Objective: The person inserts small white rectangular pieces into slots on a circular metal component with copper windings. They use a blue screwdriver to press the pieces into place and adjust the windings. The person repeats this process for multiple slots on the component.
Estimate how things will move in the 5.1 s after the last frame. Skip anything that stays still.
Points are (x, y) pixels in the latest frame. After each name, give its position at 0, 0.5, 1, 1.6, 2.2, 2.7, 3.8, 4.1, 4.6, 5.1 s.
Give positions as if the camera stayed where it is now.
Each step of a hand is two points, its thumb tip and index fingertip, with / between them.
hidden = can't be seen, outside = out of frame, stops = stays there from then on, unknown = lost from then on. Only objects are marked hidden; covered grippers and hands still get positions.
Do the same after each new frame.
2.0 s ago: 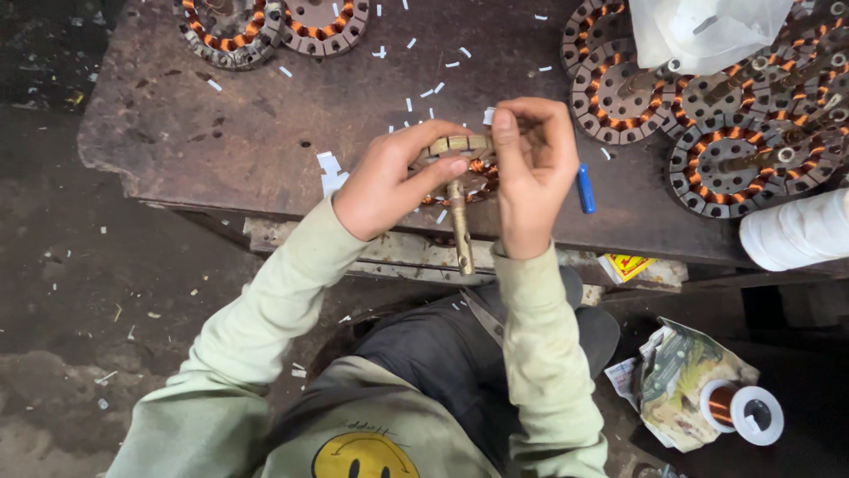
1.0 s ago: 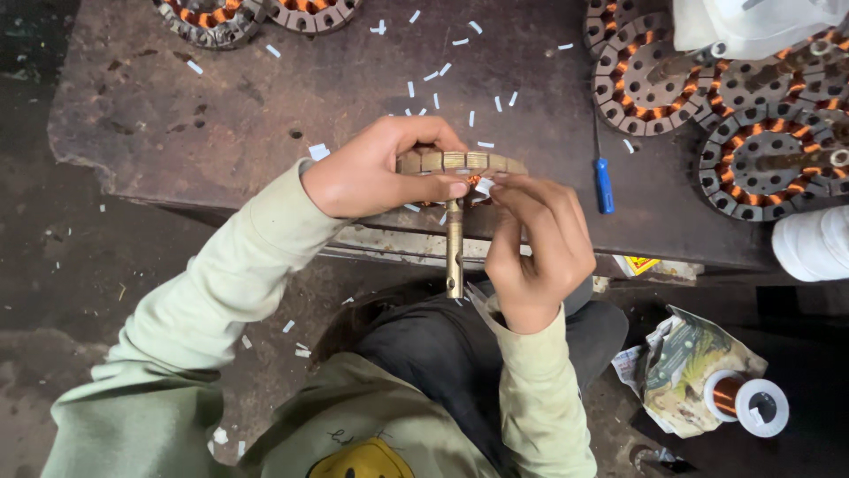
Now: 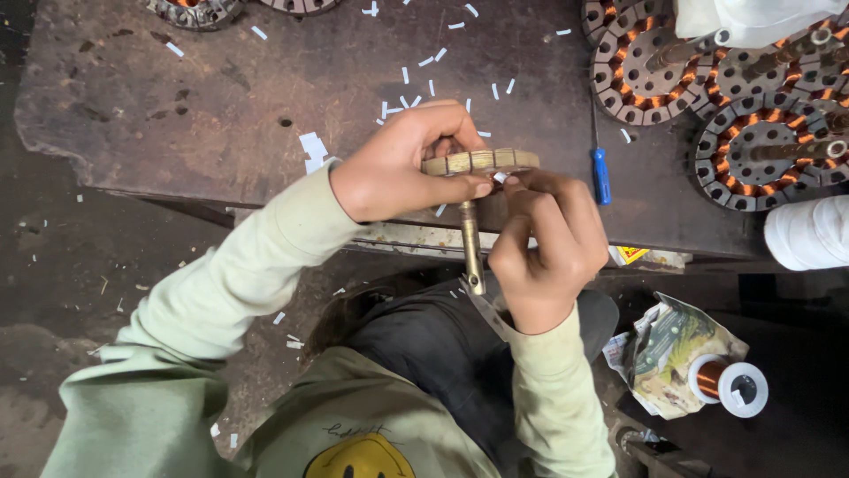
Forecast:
round metal stator with copper windings and shaft: (475, 170) (471, 168) (475, 173) (494, 178) (487, 179) (457, 185) (453, 220) (439, 169) stops
blue-handled screwdriver: (598, 149) (598, 149) (598, 149) (598, 149) (598, 149) (598, 149) (598, 149) (600, 154) (642, 248) (552, 154)
small white rectangular piece: (500, 177) (490, 175) (495, 177) (501, 182) (507, 187) (472, 194) hidden hidden hidden hidden
left hand: (483, 192)/(477, 163) (481, 197)/(469, 161) (482, 194)/(471, 166) (492, 197)/(490, 157) (487, 200)/(493, 156) (470, 208)/(458, 162) (453, 238)/(452, 197) (438, 187)/(445, 143) (448, 187)/(455, 140) (451, 183)/(456, 139)
right hand: (526, 209)/(514, 190) (524, 206)/(511, 189) (524, 208)/(513, 193) (524, 208)/(510, 193) (528, 209)/(513, 192) (491, 215)/(544, 155) (495, 244)/(527, 192) (585, 191)/(617, 189) (699, 216)/(707, 227) (659, 137)/(665, 139)

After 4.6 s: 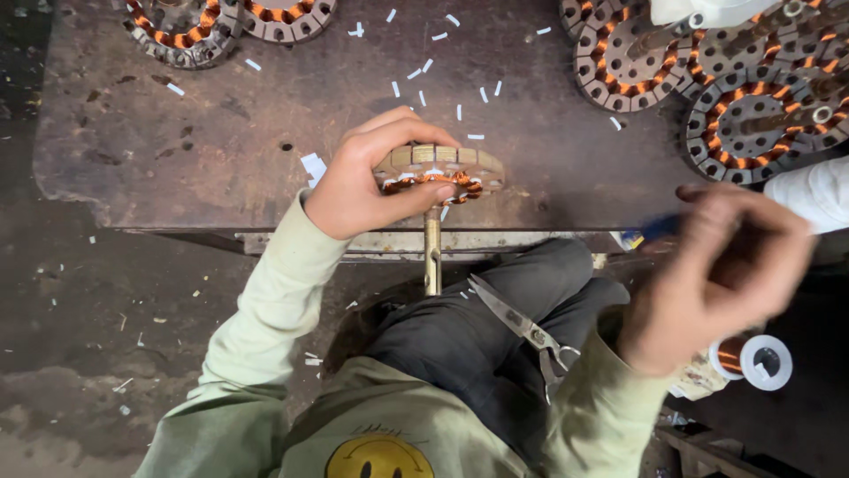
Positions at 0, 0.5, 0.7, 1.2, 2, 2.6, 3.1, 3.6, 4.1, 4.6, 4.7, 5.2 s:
round metal stator with copper windings and shaft: (438, 174) (434, 173) (435, 172) (432, 173) (432, 175) (431, 173) (431, 172) (430, 173) (429, 172) (415, 170) (417, 165) (478, 165)
blue-handled screwdriver: (639, 234) (539, 155) (532, 146) (523, 136) (512, 131) (484, 141) (617, 149) (566, 150) (519, 149) (434, 114) (555, 103) (541, 130)
left hand: (445, 195)/(448, 149) (448, 190)/(449, 148) (450, 191)/(449, 149) (447, 190)/(445, 148) (448, 191)/(445, 150) (447, 190)/(443, 148) (441, 186)/(439, 146) (440, 190)/(435, 149) (440, 186)/(432, 146) (420, 181)/(407, 145) (421, 179)/(407, 140) (487, 175)/(479, 139)
right hand: (691, 198)/(700, 207) (637, 130)/(646, 129) (622, 108)/(641, 112) (603, 83)/(630, 98) (582, 74)/(613, 82) (533, 98)/(565, 97) (733, 159)/(723, 142) (674, 123)/(663, 124) (595, 108)/(607, 107) (432, 98)/(444, 77) (617, 74)/(654, 56) (555, 152)/(552, 139)

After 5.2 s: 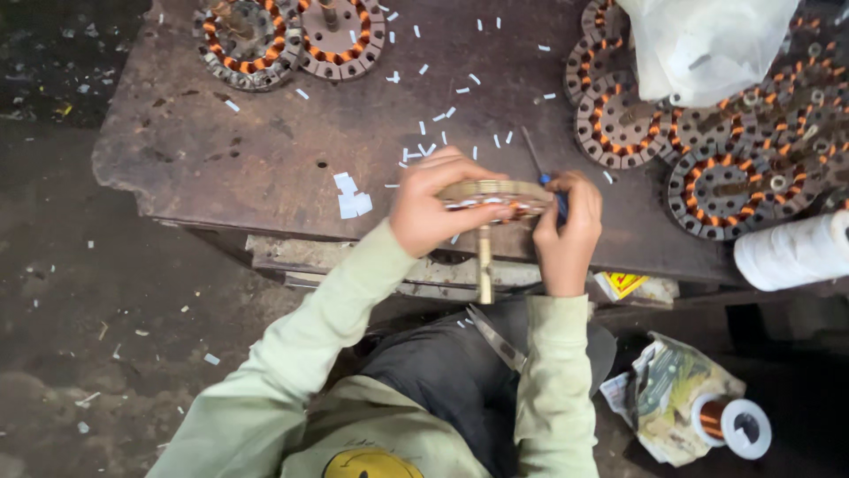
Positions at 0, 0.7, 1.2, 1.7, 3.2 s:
round metal stator with copper windings and shaft: (491, 200) (498, 194) (477, 209) (520, 186) (520, 177)
small white rectangular piece: hidden hidden hidden (562, 152) (543, 181)
left hand: (498, 211)/(494, 178) (349, 186)/(352, 166) (397, 167)/(403, 154) (553, 149)/(557, 130) (518, 188)/(521, 164)
right hand: (556, 200)/(555, 188) (510, 200)/(547, 169) (485, 223)/(520, 193) (551, 170)/(572, 143) (560, 200)/(558, 183)

